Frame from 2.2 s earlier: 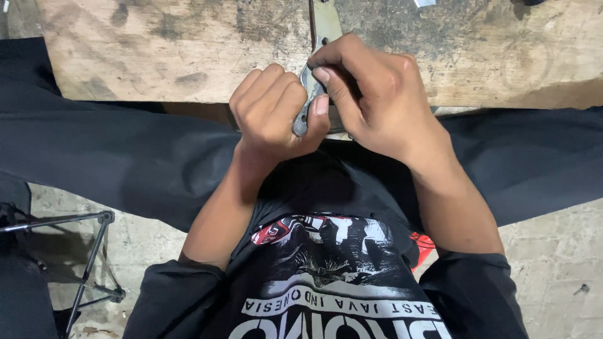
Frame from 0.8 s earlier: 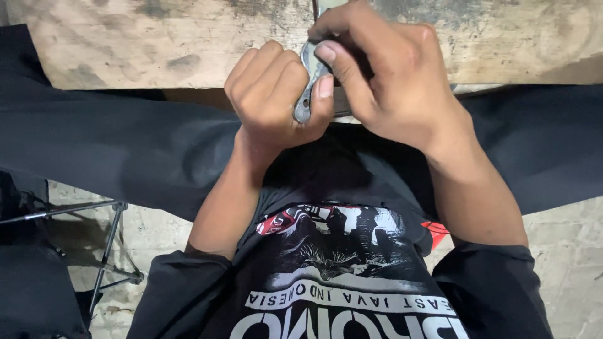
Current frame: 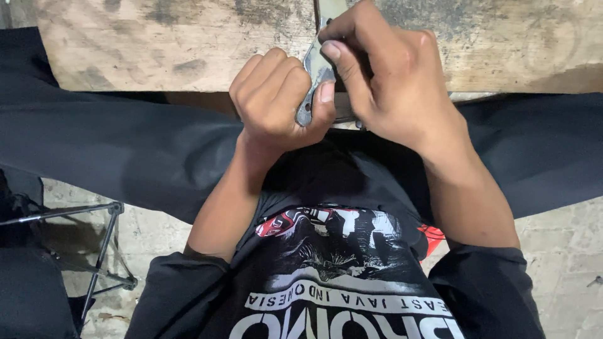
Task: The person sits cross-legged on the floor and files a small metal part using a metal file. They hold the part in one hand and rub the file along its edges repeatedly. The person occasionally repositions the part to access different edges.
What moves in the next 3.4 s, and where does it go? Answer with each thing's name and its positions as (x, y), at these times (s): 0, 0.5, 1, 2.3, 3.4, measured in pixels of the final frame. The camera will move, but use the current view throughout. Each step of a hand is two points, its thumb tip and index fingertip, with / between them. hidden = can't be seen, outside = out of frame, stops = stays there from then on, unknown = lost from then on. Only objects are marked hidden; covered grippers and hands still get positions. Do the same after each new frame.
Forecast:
small dark abrasive piece: (322, 40) (316, 56) (320, 50) (318, 44) (318, 46)
right hand: (332, 49)/(328, 41) (331, 59)/(326, 56) (333, 56)/(331, 52) (326, 49)/(324, 40) (327, 51)/(326, 40)

